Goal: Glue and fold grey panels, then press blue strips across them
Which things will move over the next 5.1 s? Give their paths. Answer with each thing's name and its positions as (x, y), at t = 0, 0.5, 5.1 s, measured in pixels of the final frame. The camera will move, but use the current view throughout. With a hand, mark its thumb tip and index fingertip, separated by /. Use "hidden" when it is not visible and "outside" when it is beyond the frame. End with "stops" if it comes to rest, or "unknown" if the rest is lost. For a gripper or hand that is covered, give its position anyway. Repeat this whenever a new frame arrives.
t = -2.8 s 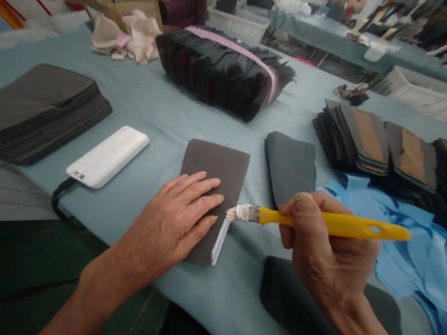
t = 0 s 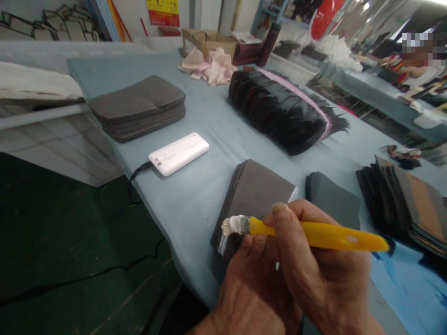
yellow-handled glue brush: (305, 234) (299, 181) hidden
brown-grey tapered fabric panel: (256, 210) (256, 210) (355, 192)
left hand: (303, 279)/(308, 233) (312, 291)/(292, 236) unknown
right hand: (270, 211)/(268, 241) (278, 160)/(274, 188) unknown

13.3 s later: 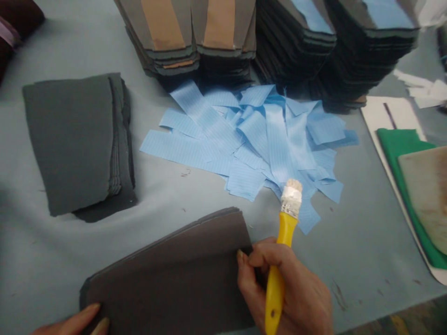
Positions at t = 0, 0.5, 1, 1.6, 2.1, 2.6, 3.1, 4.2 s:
yellow-handled glue brush: (282, 253) (279, 249) (275, 249) (289, 239) (258, 248) (250, 247) (250, 247) (223, 247)
brown-grey tapered fabric panel: (175, 284) (173, 288) (174, 288) (179, 290) (178, 300) (174, 309) (187, 295) (165, 306)
right hand: (251, 250)/(253, 267) (247, 249)/(248, 265) (244, 249)/(247, 264) (242, 247)/(252, 250) (225, 270)/(221, 274) (211, 278)/(220, 271) (215, 284)/(223, 263) (188, 287)/(195, 260)

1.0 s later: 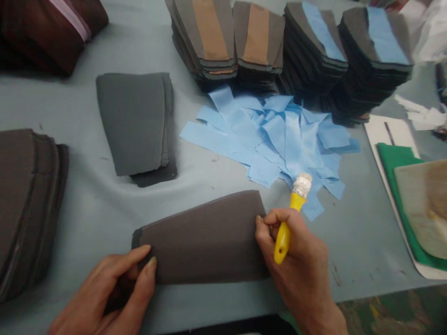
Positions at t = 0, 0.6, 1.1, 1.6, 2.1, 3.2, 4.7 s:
yellow-handled glue brush: (291, 217) (303, 210) (279, 212) (273, 212) (272, 212) (249, 212) (252, 203)
brown-grey tapered fabric panel: (206, 242) (210, 244) (210, 249) (209, 254) (214, 250) (201, 251) (201, 251)
right hand: (264, 218)/(267, 228) (261, 218)/(268, 222) (249, 231)/(246, 233) (238, 235)/(244, 233) (239, 242)/(245, 229) (218, 241)/(223, 223) (244, 228)/(227, 213)

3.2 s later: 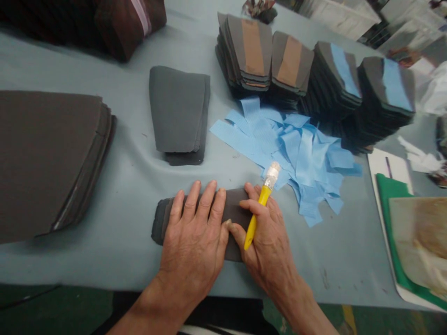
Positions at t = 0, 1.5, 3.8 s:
left hand: (224, 218)/(222, 191) (228, 219)/(223, 190) (254, 241)/(240, 206)
right hand: (231, 222)/(237, 209) (253, 218)/(241, 201) unknown

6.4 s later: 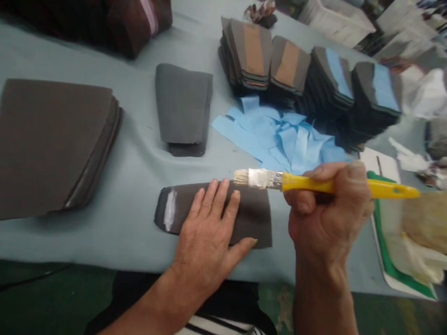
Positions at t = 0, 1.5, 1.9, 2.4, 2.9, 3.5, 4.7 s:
yellow-handled glue brush: (325, 185) (361, 225) (360, 217) (386, 231) (356, 246) (323, 262) (339, 156)
left hand: (254, 233)/(237, 192) (252, 231)/(239, 190) (251, 231)/(238, 191) (251, 231)/(238, 191) (257, 242)/(237, 193) (243, 227)/(238, 192) unknown
right hand: (352, 159)/(309, 185) (355, 203)/(324, 215) (354, 196)/(322, 211) (394, 213)/(352, 222) unknown

